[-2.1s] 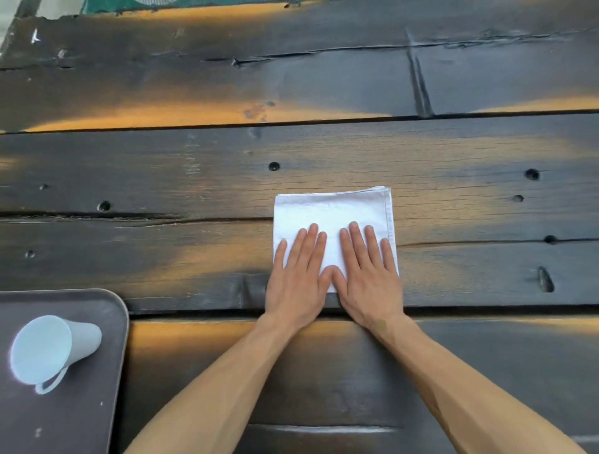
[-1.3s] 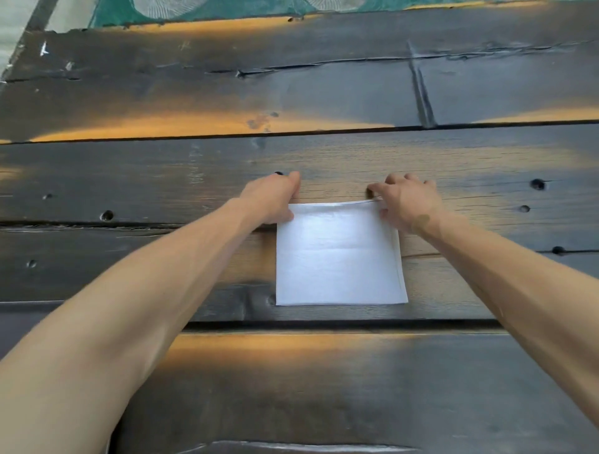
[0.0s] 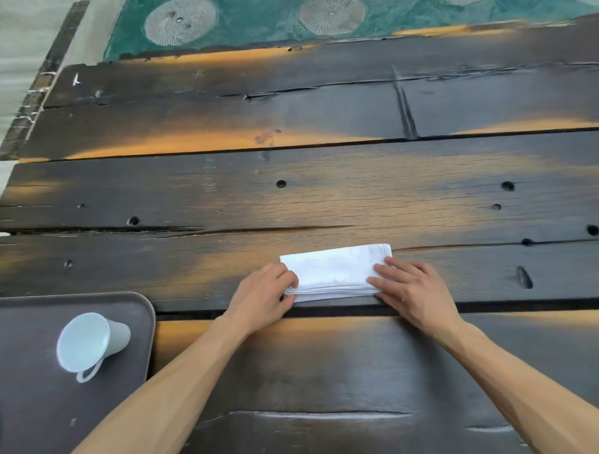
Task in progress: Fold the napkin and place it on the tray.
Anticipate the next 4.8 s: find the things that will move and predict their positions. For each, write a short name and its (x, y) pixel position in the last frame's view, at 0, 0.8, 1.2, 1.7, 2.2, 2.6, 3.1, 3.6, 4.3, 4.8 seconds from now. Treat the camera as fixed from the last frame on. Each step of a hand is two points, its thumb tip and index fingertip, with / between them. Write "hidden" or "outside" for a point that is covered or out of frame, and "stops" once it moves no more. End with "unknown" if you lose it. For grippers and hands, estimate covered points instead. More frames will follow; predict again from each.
white cloth napkin: (336, 272) (336, 272) (336, 273) (329, 276) (338, 274) (338, 277) (341, 288) (299, 328) (105, 430) (67, 437)
left hand: (293, 292)/(293, 285) (323, 259)/(320, 250) (329, 261)/(322, 235) (290, 275)/(273, 247) (310, 286)/(296, 255) (298, 274)/(295, 250) (279, 278)/(281, 273) (222, 308)/(225, 299) (13, 410)/(27, 396) (2, 431)/(14, 408)
right hand: (378, 292)/(373, 284) (344, 257)/(344, 237) (337, 261)/(338, 236) (356, 262)/(364, 232) (364, 277)/(371, 246) (386, 265)/(373, 242) (384, 280)/(388, 274) (350, 308)/(349, 303) (135, 414)/(143, 403) (112, 437)/(117, 420)

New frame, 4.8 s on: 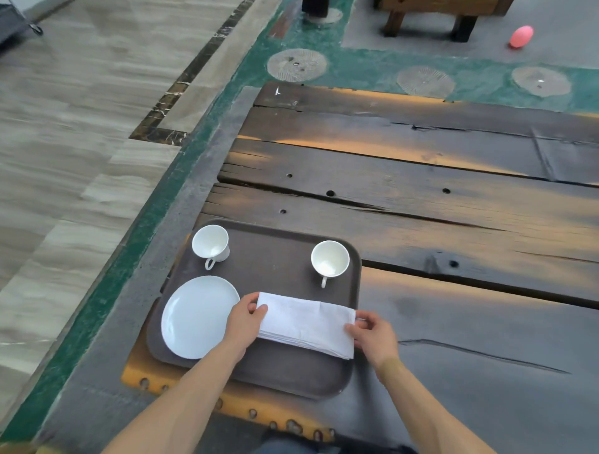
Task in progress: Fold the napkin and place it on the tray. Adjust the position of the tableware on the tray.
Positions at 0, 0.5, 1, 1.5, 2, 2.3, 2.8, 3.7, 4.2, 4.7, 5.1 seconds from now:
left hand: (263, 307)/(263, 296) (256, 312)/(258, 291) (258, 311)/(257, 294) (257, 352)/(247, 336) (214, 393)/(201, 372) (195, 370)/(189, 348) (178, 306)/(183, 289) (197, 261)/(210, 227) (204, 259)/(215, 228) stops
right hand: (348, 329)/(350, 318) (347, 322)/(347, 316) (346, 320)/(353, 304) (314, 332)/(313, 320) (269, 347)/(269, 335) (250, 333)/(254, 323) (233, 304)/(239, 301) (215, 264)/(228, 233) (215, 261)/(231, 235) (219, 262)/(235, 237) (218, 262)/(235, 239)

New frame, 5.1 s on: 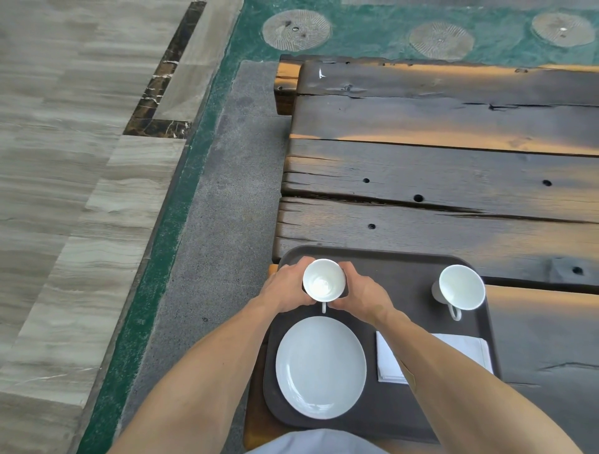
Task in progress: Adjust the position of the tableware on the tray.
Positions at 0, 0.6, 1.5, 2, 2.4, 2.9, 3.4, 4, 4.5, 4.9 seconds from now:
white cup with handle: (460, 288) (460, 288) (460, 288) (460, 288) (459, 288) (458, 288) (442, 287) stops
left hand: (316, 301)/(314, 262) (308, 308)/(299, 286) (402, 344)/(390, 325) (440, 328)/(426, 301) (447, 313)/(439, 267) (455, 308)/(451, 267) (437, 305)/(433, 267) (434, 306)/(426, 270) (438, 305)/(428, 269) (428, 303)/(421, 272)
right hand: (328, 303)/(338, 271) (340, 305)/(351, 284) (459, 340)/(456, 327) (504, 325)/(501, 309) (478, 311)/(478, 271) (464, 304)/(468, 274) (446, 303)/(452, 275) (441, 308)/(445, 270) stops

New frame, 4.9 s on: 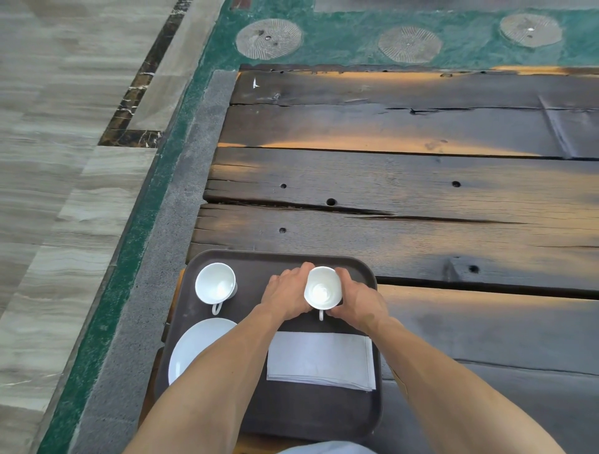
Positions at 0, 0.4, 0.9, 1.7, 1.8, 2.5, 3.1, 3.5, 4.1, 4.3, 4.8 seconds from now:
left hand: (314, 303)/(312, 273) (304, 319)/(297, 294) (270, 380)/(264, 356) (170, 390)/(179, 345) (169, 389)/(178, 339) (176, 397)/(179, 336) (174, 391)/(186, 329) (172, 390)/(188, 329) (176, 352)/(191, 329) (207, 354)/(217, 333) (270, 376)/(273, 351)
right hand: (326, 307)/(336, 271) (340, 316)/(351, 306) (317, 360)/(319, 341) (240, 390)/(245, 347) (238, 394)/(243, 347) (236, 401)/(251, 341) (232, 404)/(248, 352) (231, 408)/(247, 359) (261, 381)/(258, 356) (285, 377)/(283, 354) (355, 375)/(346, 353)

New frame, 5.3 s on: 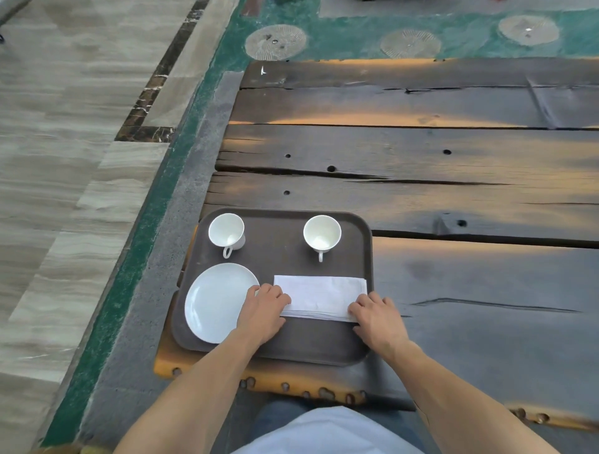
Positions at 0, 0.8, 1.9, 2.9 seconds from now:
white cloth napkin: (320, 298) (319, 296) (315, 309) (317, 309)
left hand: (282, 313)/(287, 297) (274, 303)/(280, 305) (283, 305)/(279, 307) (273, 280)/(279, 282)
right hand: (359, 321)/(355, 310) (360, 314)/(349, 312) (344, 310)/(344, 306) (362, 289)/(357, 288)

